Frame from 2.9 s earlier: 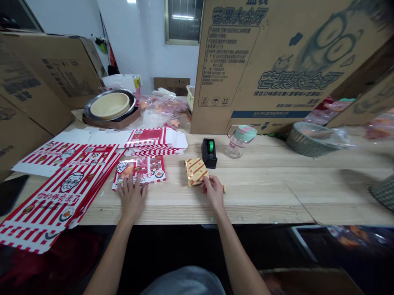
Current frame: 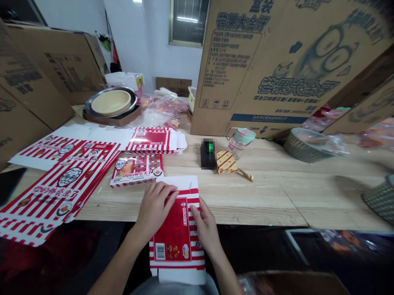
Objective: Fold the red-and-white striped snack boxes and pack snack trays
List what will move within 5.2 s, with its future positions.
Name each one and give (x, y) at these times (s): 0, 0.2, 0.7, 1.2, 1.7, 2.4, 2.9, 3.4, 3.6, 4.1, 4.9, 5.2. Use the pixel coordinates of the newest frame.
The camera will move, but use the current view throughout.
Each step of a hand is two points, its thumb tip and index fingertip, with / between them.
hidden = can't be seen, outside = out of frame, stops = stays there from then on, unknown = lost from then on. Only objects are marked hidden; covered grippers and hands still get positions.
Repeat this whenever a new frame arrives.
red-and-white striped snack box: (176, 229) (170, 231) (169, 223) (168, 223) (181, 225) (170, 241) (180, 236) (182, 241) (186, 242) (189, 247) (200, 260) (201, 262)
left hand: (177, 193)/(178, 190) (189, 194)/(185, 199) (165, 172)/(169, 174) (147, 206)/(156, 201) (160, 176)/(164, 175) (186, 190)/(174, 203) (183, 195)/(180, 182) (166, 207)/(159, 186) (164, 202)/(163, 193) (166, 200)/(171, 204) (183, 210)/(187, 210) (182, 210)/(184, 208)
right hand: (192, 205)/(189, 193) (177, 216)/(193, 189) (181, 204)/(183, 192) (218, 192)/(225, 180) (194, 210)/(187, 206) (180, 221)/(174, 202) (189, 217)/(186, 208) (209, 204)/(207, 188) (212, 201)/(205, 191) (213, 198)/(210, 184) (206, 205)/(212, 206) (206, 202)/(205, 205)

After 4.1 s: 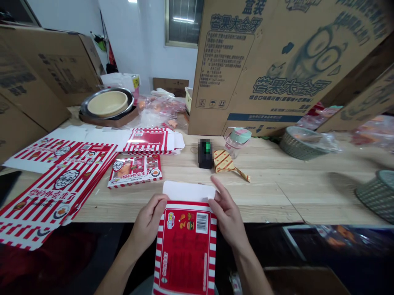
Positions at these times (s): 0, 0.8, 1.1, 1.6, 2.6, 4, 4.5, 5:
red-and-white striped snack box: (186, 246) (191, 254) (191, 255) (192, 259) (137, 233) (152, 254) (168, 185) (182, 202)
left hand: (164, 200)/(168, 204) (180, 209)/(184, 209) (179, 209)/(181, 207) (174, 212)/(181, 206) (127, 188)/(129, 190) (168, 196)/(170, 206) (126, 173)/(128, 174) (173, 211)/(178, 198)
right hand: (209, 197)/(206, 183) (203, 204)/(208, 205) (202, 201)/(202, 203) (204, 212)/(196, 214) (208, 155)/(207, 156) (177, 234)/(165, 188) (187, 203)/(184, 187) (194, 201)/(189, 191)

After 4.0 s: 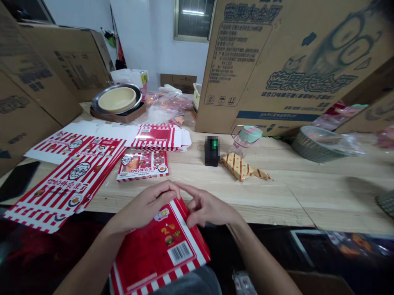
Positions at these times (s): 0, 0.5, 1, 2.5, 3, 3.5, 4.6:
red-and-white striped snack box: (157, 246) (174, 181) (187, 199) (181, 190) (181, 190) (181, 190) (183, 202)
snack tray in clear plastic wrap: hidden hidden hidden (168, 112) (174, 87) (207, 143) (239, 180)
left hand: (176, 191)/(177, 201) (136, 166)/(138, 168) (179, 206)/(183, 194) (184, 123)/(181, 123) (160, 85)/(162, 91) (194, 151)/(194, 150) (186, 171)/(183, 161)
right hand: (184, 229)/(172, 184) (193, 200)/(191, 184) (200, 198)/(195, 188) unknown

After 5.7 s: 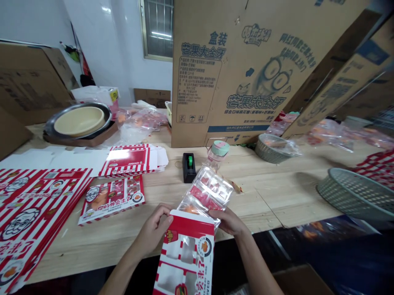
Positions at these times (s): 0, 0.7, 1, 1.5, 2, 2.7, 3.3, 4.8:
red-and-white striped snack box: (187, 258) (188, 268) (188, 267) (188, 278) (185, 276) (179, 275) (177, 284) (169, 210)
snack tray in clear plastic wrap: (206, 197) (201, 200) (208, 197) (201, 204) (205, 199) (183, 255) (173, 293) (167, 206)
left hand: (172, 215)/(170, 221) (177, 233)/(173, 241) (176, 228)/(169, 236) (177, 245)/(169, 252) (171, 232)/(162, 241) (167, 224)/(165, 231) (167, 225)/(160, 235) (145, 199)/(151, 189)
right hand: (210, 213)/(202, 203) (212, 192)/(222, 175) (221, 191)/(229, 179) (211, 191)/(219, 171) (219, 189)/(223, 178) (205, 208)/(200, 204) (196, 241)/(194, 241) (191, 205)/(186, 205)

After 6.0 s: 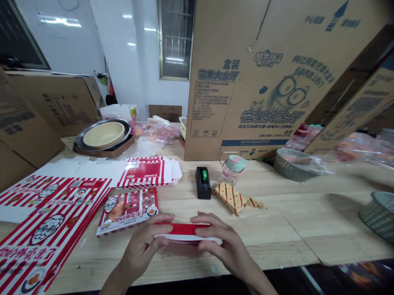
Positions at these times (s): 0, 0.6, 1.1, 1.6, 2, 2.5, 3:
red-and-white striped snack box: (182, 234) (185, 234) (186, 239) (183, 239) (167, 288) outside (131, 245)
left hand: (165, 237)/(171, 228) (167, 231)/(171, 227) (166, 240)/(170, 237) (165, 227)/(166, 225) (175, 224)/(175, 227) (149, 254)/(152, 249) (88, 216)/(108, 209)
right hand: (199, 244)/(194, 233) (212, 231)/(201, 226) (205, 183)/(204, 187) unknown

